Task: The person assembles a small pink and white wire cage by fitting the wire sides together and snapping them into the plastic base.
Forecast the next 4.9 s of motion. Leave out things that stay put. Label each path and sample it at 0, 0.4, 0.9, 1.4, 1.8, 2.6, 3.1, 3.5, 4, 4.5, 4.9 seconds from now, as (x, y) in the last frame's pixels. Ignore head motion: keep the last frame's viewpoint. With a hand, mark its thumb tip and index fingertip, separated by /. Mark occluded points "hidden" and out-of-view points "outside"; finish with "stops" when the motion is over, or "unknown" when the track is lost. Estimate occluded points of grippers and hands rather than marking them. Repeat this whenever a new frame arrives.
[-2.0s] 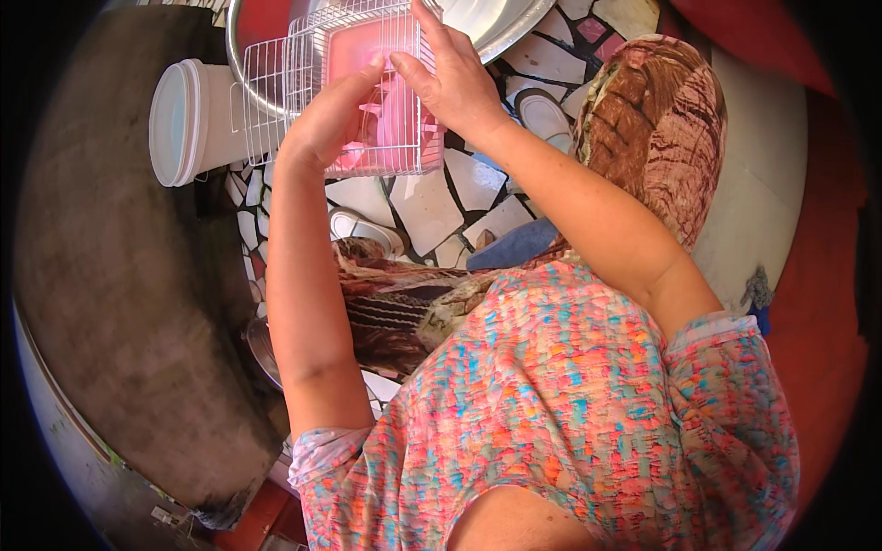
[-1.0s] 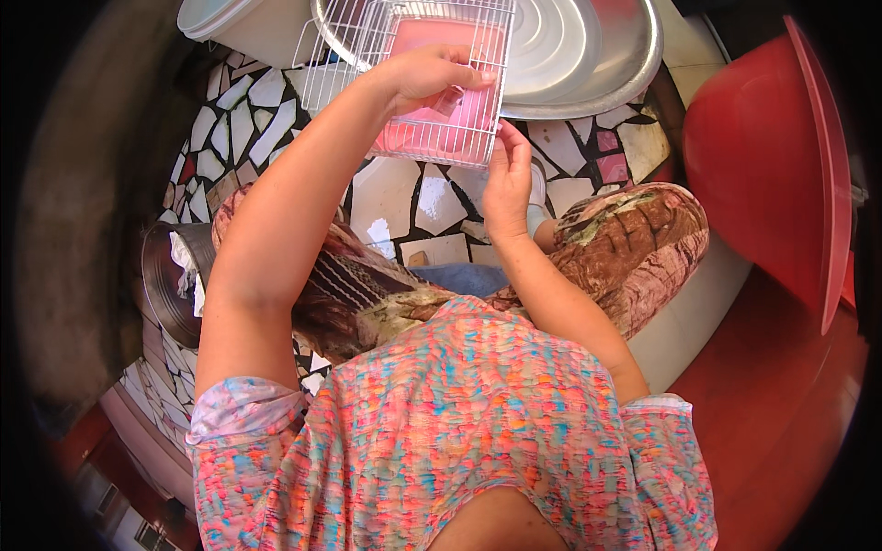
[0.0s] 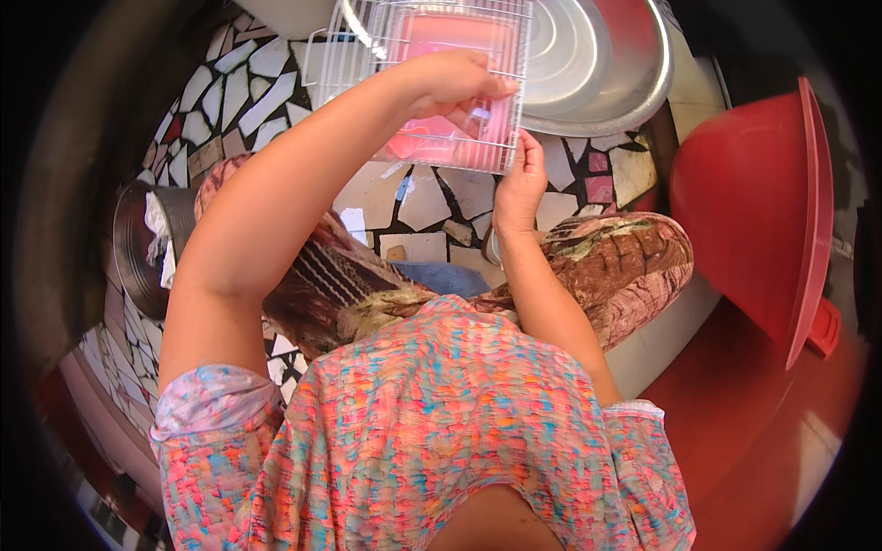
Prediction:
left hand: (518, 89)/(512, 94) (494, 87)/(489, 97) (484, 83)/(485, 90) (482, 80)/(486, 86) (488, 89)/(487, 97) (511, 114)/(494, 97) (508, 120)/(497, 94) (502, 114)/(496, 100) (504, 116)/(497, 103) (518, 122)/(508, 109) (542, 85)/(519, 98)
right hand: (520, 139)/(512, 130) (504, 140)/(504, 132) (494, 137)/(500, 132) (496, 127)/(493, 136) (489, 124)/(473, 144) (508, 130)/(492, 143) (499, 132)/(485, 146) (491, 132)/(487, 136) (485, 136)/(486, 139) (524, 126)/(525, 110) (512, 112)/(523, 90)

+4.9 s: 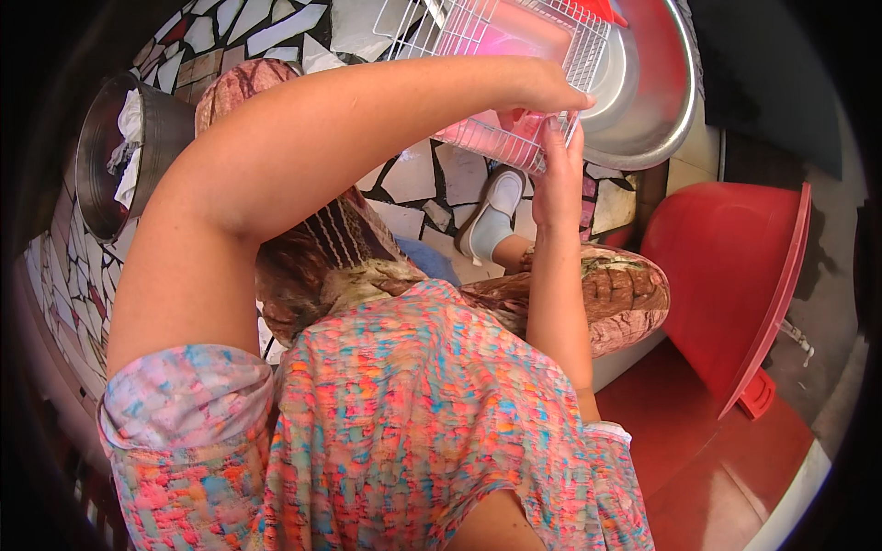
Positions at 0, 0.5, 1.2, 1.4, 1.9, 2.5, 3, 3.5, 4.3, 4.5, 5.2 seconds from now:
pink and white wire cage: (521, 76) (527, 49) (501, 79) (505, 80) (505, 75) (512, 60) (542, 48) (598, 24) outside outside outside
left hand: (594, 107)/(560, 108) (566, 163)/(504, 126) (571, 251)/(522, 117) (536, 263)/(523, 116) outside outside outside (491, 7)/(467, 1) (576, 16)/(565, 5) (624, 6)/outside outside
right hand: (559, 120)/(567, 102) (581, 94)/(565, 86) (574, 91)/(564, 80) (578, 91)/(566, 80) (574, 96)/(563, 85) (567, 102)/(562, 83) (618, 90)/(601, 71) (646, 66)/(679, 45) (681, 56)/(710, 29) (721, 37)/(720, 13) (718, 46)/(742, 30)

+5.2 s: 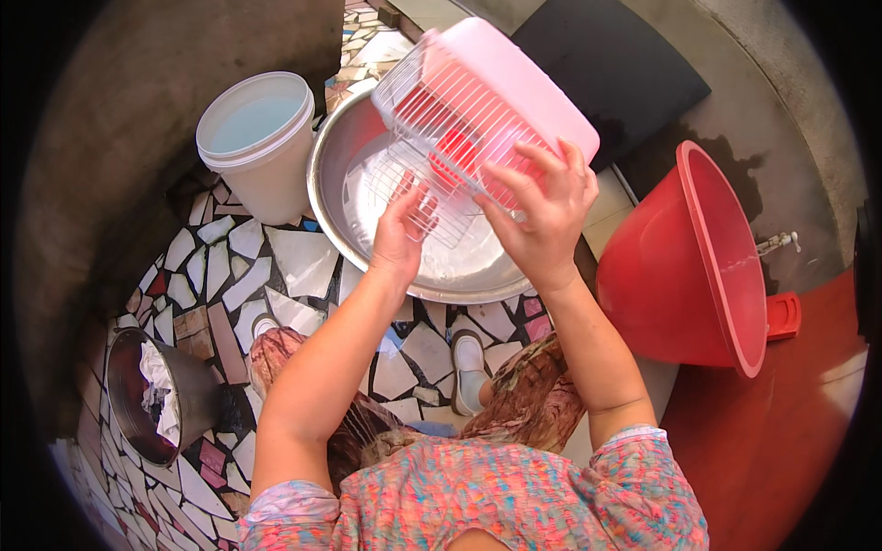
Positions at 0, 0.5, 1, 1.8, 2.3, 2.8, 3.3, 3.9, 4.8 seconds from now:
pink and white wire cage: (485, 121) (444, 192) (434, 207) (393, 270) (386, 261) (388, 271) (418, 286) (404, 266) (415, 277)
left hand: (415, 188)/(419, 173) (411, 214)/(377, 182) (370, 205)/(355, 198) (405, 214)/(402, 221) (389, 217)/(373, 224) (367, 233)/(364, 225) (361, 245)/(394, 230) (366, 241)/(369, 234) (383, 256)/(386, 252)
right hand: (493, 198)/(494, 176) (496, 199)/(499, 187) (497, 206)/(498, 193) (440, 259)/(450, 250) (450, 264)/(455, 234) (467, 244)/(468, 224) (475, 234)/(463, 231) (442, 272)/(440, 272) (460, 247)/(461, 231)

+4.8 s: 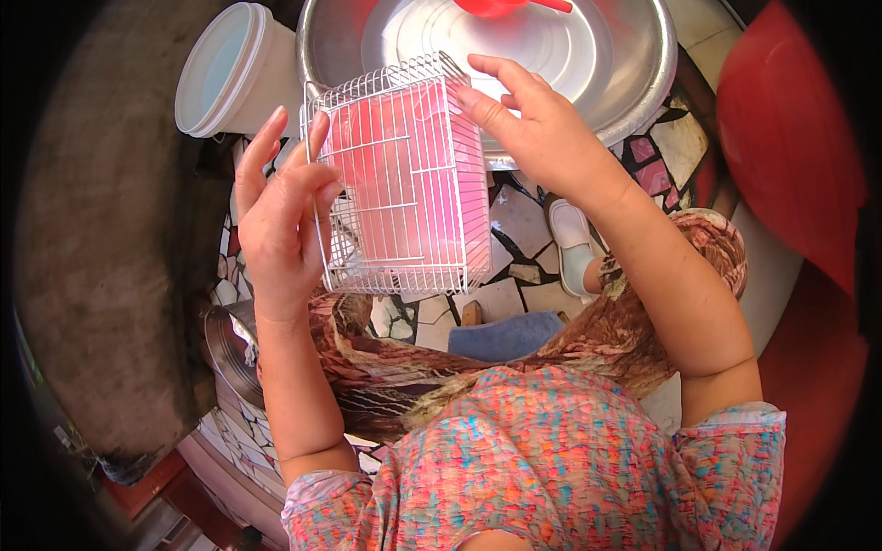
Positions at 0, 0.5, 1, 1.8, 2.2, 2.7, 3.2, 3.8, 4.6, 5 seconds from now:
pink and white wire cage: (400, 179) (422, 203) (419, 205) (407, 213) (409, 212) (411, 205) (410, 190) (400, 176) (413, 168) (411, 171)
left hand: (329, 174)/(325, 171) (382, 202)/(367, 198) (384, 210)/(367, 206) (368, 201)/(365, 201) (354, 187)/(351, 179) (336, 180)/(341, 173) (350, 206)/(341, 196) (315, 233)/(309, 200) (316, 240)/(275, 158) (317, 233)/(297, 167)
right hand: (462, 103)/(477, 72) (480, 78)/(485, 81) (490, 64)/(483, 80) (484, 75)/(470, 84) (470, 79)/(463, 93) (465, 79)/(466, 94) (477, 71)/(469, 69) (510, 49)/(486, 32) (518, 37)/(496, 20) (530, 31)/(507, 15)

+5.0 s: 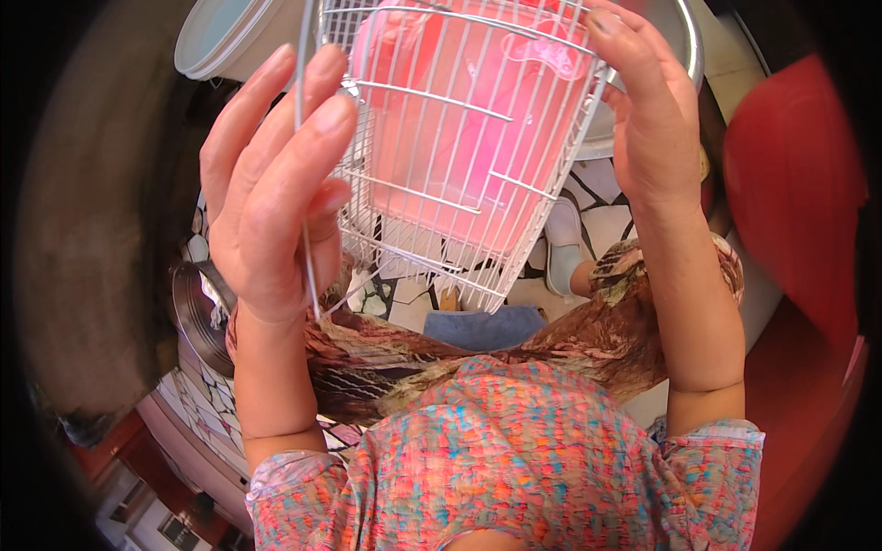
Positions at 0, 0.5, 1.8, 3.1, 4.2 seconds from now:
pink and white wire cage: (462, 131) (443, 145) (441, 157) (484, 195) (505, 156)
left hand: (342, 182)/(334, 94) (371, 176)/(301, 63) (361, 157)/(293, 64) (455, 123)/(457, 85) (424, 118)/(434, 123)
right hand: (611, 23)/(578, 2) (599, 22)/(573, 9) (581, 26)/(556, 16) (539, 40)/(506, 44) (534, 83)/(505, 64)

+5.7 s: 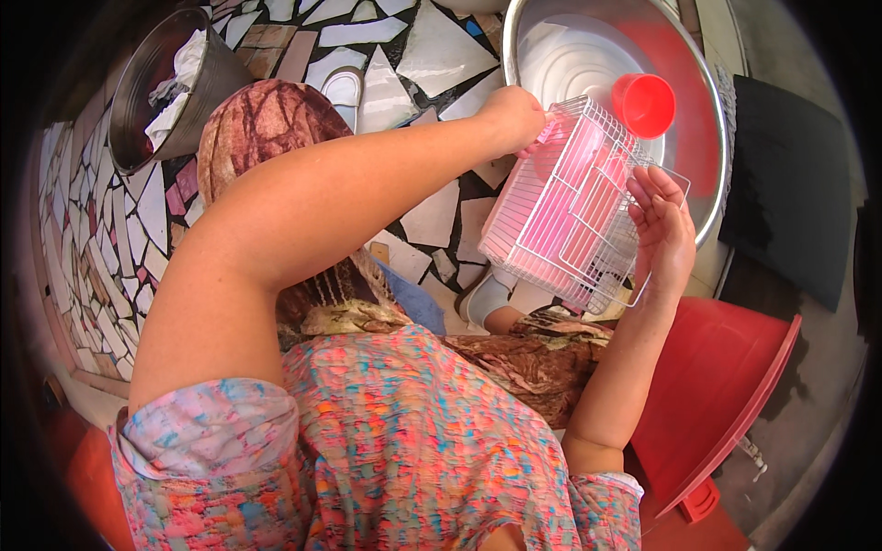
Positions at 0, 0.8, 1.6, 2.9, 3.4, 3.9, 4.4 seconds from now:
pink and white wire cage: (572, 207) (583, 206) (584, 218) (583, 220) (589, 212) (579, 209) (578, 218)
left hand: (552, 117)/(542, 132) (568, 105)/(538, 99) (571, 169)/(524, 124) (575, 179)/(528, 127) (580, 169)/(529, 125) (577, 165)/(527, 121) (580, 171)/(530, 122)
right hand: (661, 200)/(651, 170) (647, 195)/(638, 167) (635, 138)/(619, 114) (614, 131)/(620, 135) (568, 233)/(593, 227) (717, 254)/(738, 251) (604, 173)/(602, 167)

